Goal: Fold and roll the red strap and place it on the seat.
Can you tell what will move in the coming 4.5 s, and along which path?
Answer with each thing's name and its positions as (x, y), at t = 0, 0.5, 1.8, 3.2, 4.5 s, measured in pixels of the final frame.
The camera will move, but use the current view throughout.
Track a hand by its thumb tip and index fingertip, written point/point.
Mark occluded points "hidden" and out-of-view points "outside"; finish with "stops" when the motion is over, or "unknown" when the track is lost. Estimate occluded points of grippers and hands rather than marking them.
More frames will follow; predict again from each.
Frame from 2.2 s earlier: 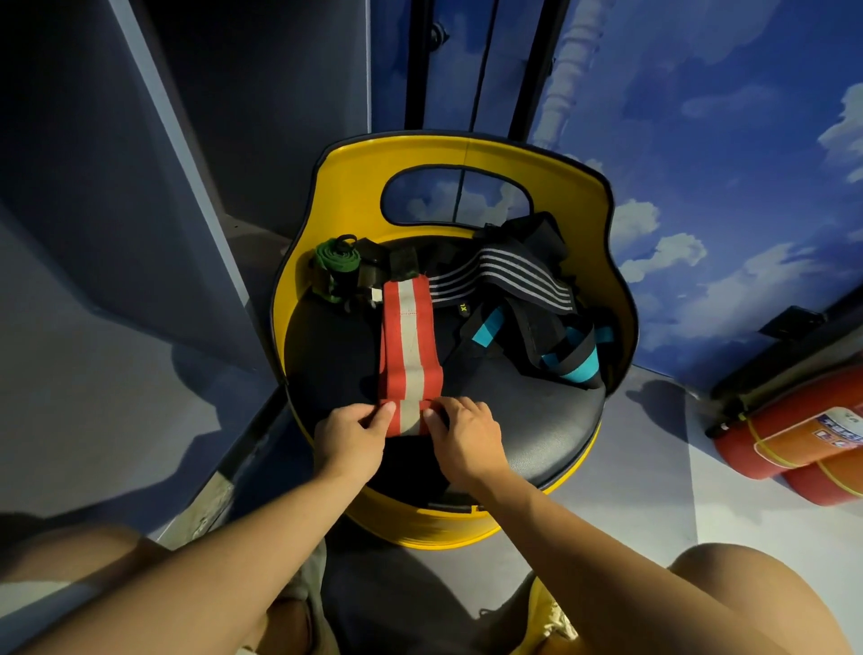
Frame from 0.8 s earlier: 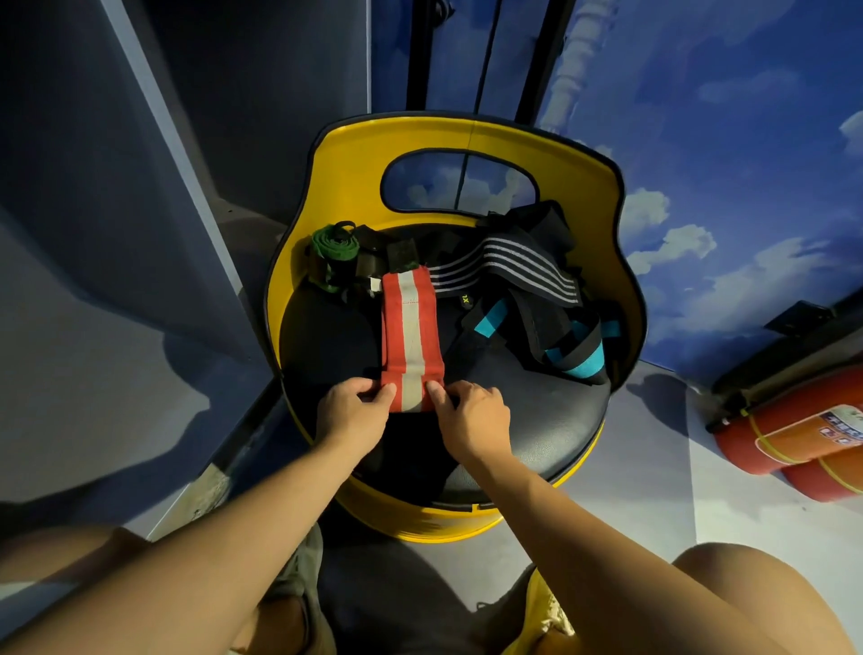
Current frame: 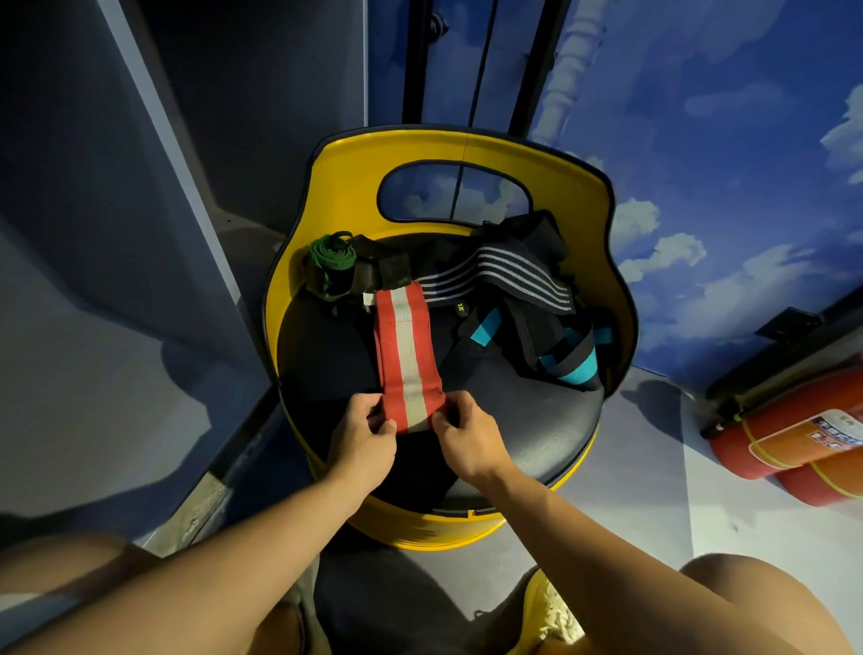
left hand: (389, 422)/(385, 397) (384, 380)/(374, 375) (391, 375)/(388, 366) (390, 404)/(376, 385) (392, 368)/(381, 367)
right hand: (440, 411)/(439, 401) (431, 377)/(445, 385) (420, 384)/(436, 372) (430, 388)/(437, 386) (425, 361)/(433, 378)

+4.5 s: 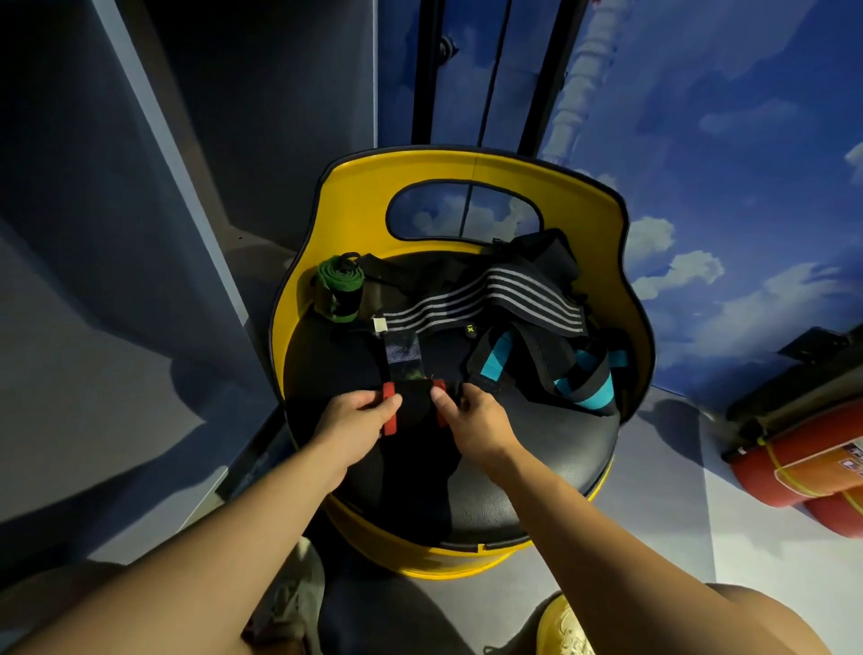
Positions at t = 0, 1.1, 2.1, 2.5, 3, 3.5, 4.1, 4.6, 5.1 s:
red strap with grey stripe: (413, 401) (481, 303) (492, 320) (489, 314) (450, 283) (451, 273) (466, 273) (497, 291) (492, 283)
left hand: (399, 394)/(388, 392) (472, 314)/(444, 267) (473, 351)/(465, 295) (476, 335)/(467, 298) (435, 289)/(426, 268) (425, 274)/(413, 257) (443, 279)/(440, 263) (483, 304)/(476, 266) (485, 300)/(476, 260)
right hand: (433, 387)/(441, 404) (508, 314)/(506, 289) (518, 271)/(517, 279) (521, 247)/(512, 252) (507, 288)/(477, 272) (477, 302)/(500, 293) (481, 300)/(479, 310) (502, 269)/(476, 286) (490, 285)/(473, 289)

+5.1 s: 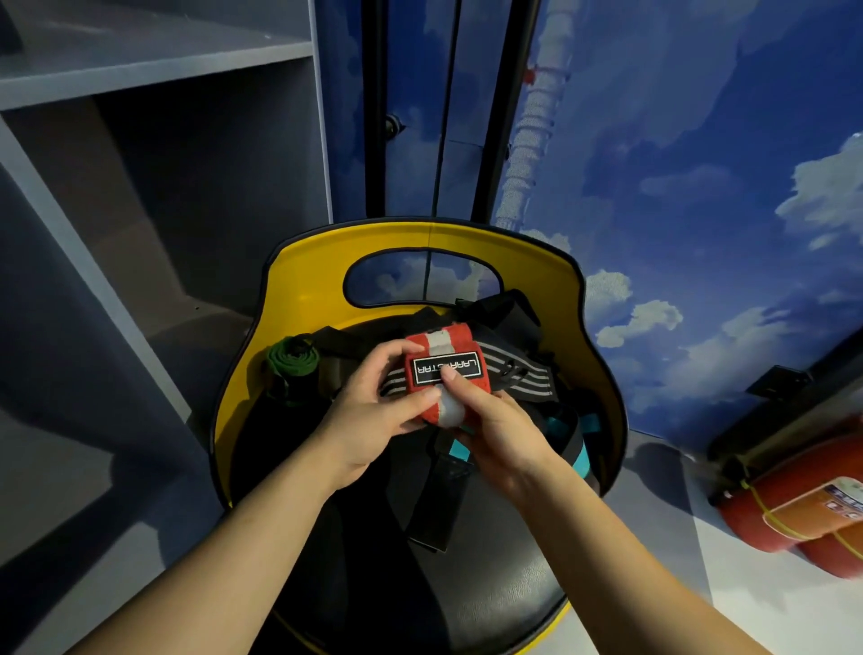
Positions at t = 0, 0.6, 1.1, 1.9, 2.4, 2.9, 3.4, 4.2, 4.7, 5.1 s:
red strap with grey stripe: (446, 373) (462, 431) (423, 394) (413, 372) (435, 374) (431, 375) (405, 362) (387, 433) (384, 443) (382, 439)
left hand: (440, 393)/(428, 350) (448, 448)/(452, 400) (415, 395)/(404, 353) (401, 375)/(385, 338) (431, 381)/(417, 348) (426, 382)/(415, 341) (403, 375)/(386, 342) (381, 471)/(360, 417) stops
right hand: (444, 376)/(428, 377) (483, 352)/(466, 363) (471, 360)/(447, 359) (430, 381)/(463, 369) (444, 362)/(448, 361) (440, 372)/(446, 343) (422, 365)/(439, 358) (383, 479)/(404, 422) (381, 487)/(405, 439) (379, 479)/(399, 431)

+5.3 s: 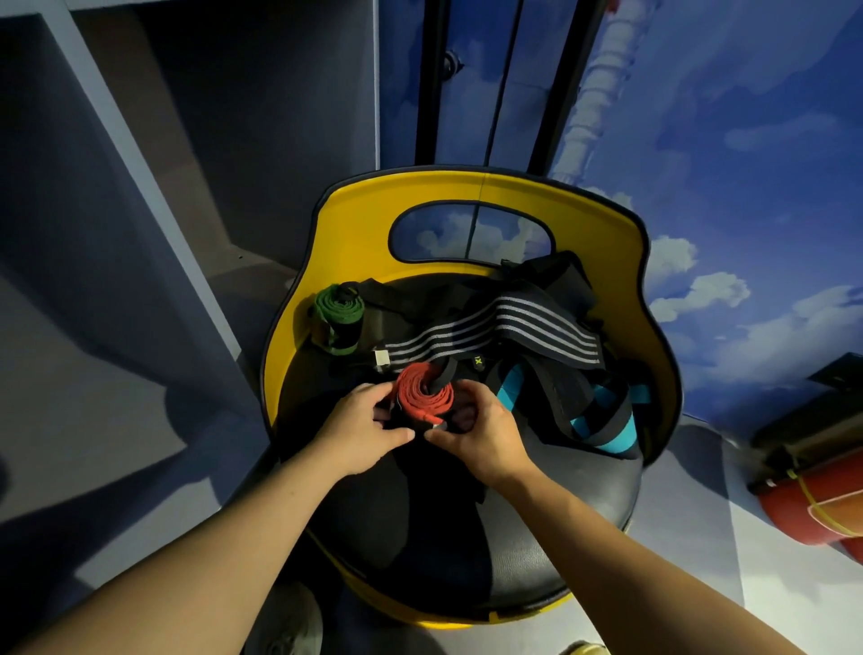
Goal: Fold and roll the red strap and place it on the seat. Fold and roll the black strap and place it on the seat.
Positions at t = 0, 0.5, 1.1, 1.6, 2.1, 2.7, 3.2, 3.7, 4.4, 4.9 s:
red strap with grey stripe: (423, 394) (373, 381) (313, 359) stops
wide black strap with yellow logo: (425, 298) (425, 298) (425, 298) (425, 298) (425, 298) (425, 298) (425, 298) (459, 286) (440, 288) (456, 225)
left hand: (410, 432)/(399, 380) (369, 415)/(347, 376) (309, 384)/(281, 353) (305, 373)/(291, 363) (362, 379)/(359, 382) (462, 427)/(464, 432) (466, 348)/(460, 341) (449, 301)/(434, 293) (426, 298)/(424, 301) (442, 243)/(430, 246)
right hand: (426, 437)/(452, 387) (389, 416)/(400, 368) (331, 388)/(338, 345) (335, 382)/(350, 349) (400, 405)/(401, 407) (516, 445)/(513, 444) (505, 366)/(503, 354) (485, 299)/(484, 288) (456, 300)/(463, 277) (472, 227)/(475, 237)

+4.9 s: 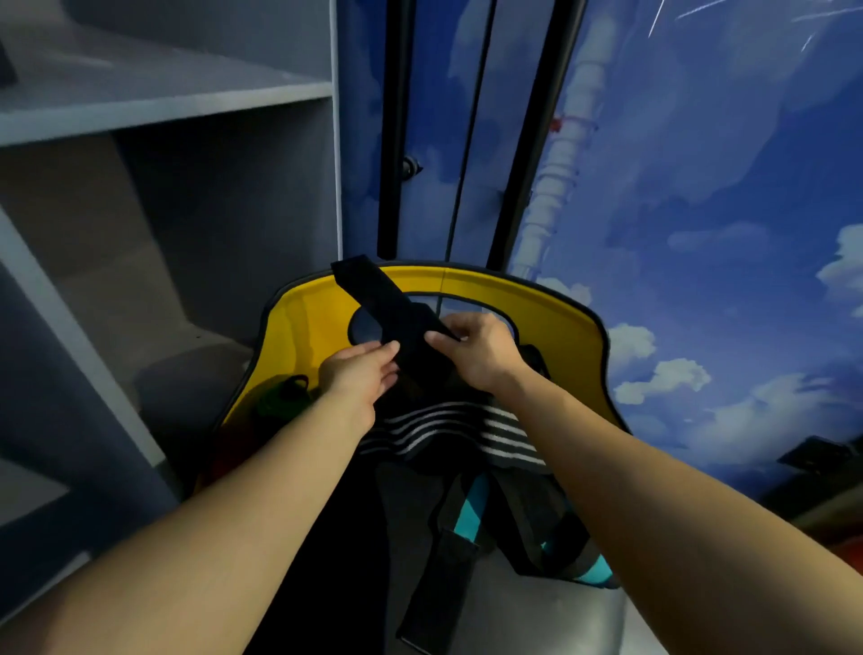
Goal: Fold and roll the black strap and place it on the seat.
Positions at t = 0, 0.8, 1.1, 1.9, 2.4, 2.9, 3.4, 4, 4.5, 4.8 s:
wide black strap with yellow logo: (411, 331) (461, 218) (489, 204) (548, 134) (527, 182) (558, 260) (559, 280) (562, 288) (557, 259) (576, 265)
narrow plain black strap: hidden (625, 428) (625, 428) (625, 428) (625, 428) (563, 269) (498, 336) (451, 309) (416, 278) (410, 248)
left hand: (399, 345)/(387, 346) (454, 197)/(471, 193) (481, 140)/(510, 130) (566, 71)/(565, 65) (556, 105)/(540, 78) (535, 181)/(541, 163) (526, 251)/(508, 240) (481, 228)/(484, 224) (433, 209)/(438, 208) (418, 189)/(420, 190)
right hand: (428, 332)/(432, 341) (522, 221)/(521, 195) (550, 116)/(532, 129) (637, 10)/(619, 16) (566, 129)/(557, 125) (619, 104)/(607, 135) (633, 135)/(611, 149) (645, 189)/(622, 172) (660, 165)/(639, 140) (668, 162)/(638, 148)

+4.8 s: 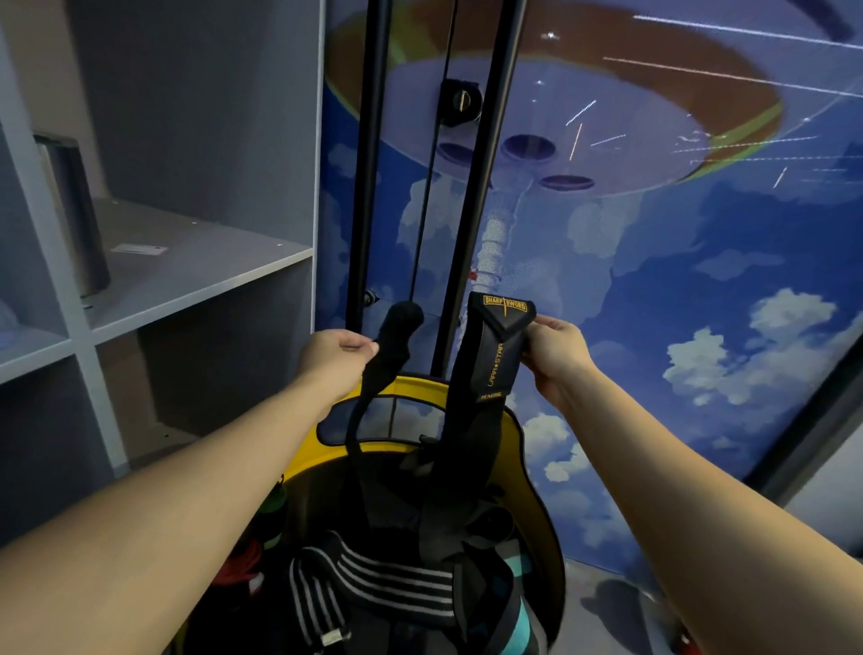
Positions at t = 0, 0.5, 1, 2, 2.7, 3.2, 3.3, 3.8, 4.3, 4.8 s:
wide black strap with yellow logo: (483, 385) (469, 389) (487, 367) (492, 318) (491, 311) (494, 620) outside outside (359, 654) (328, 634)
narrow plain black strap: (367, 392) (373, 370) (368, 414) (393, 584) hidden hidden hidden hidden hidden hidden
left hand: (373, 343)/(374, 343) (376, 307)/(383, 312) (394, 354)/(388, 356) (462, 261)/(475, 258) (450, 117)/(479, 123) (502, 140)/(556, 180) (454, 271)/(503, 296) (352, 551)/(368, 531) (359, 517)/(363, 499) (326, 527)/(301, 507)
right hand: (518, 334)/(500, 327) (498, 328)/(483, 325) (516, 289)/(502, 291) (503, 197)/(504, 227) (554, 114)/(551, 129) (663, 136)/(605, 188) (594, 251)/(564, 276) (390, 529)/(398, 517) (387, 515)/(387, 508) (447, 527)/(442, 528)

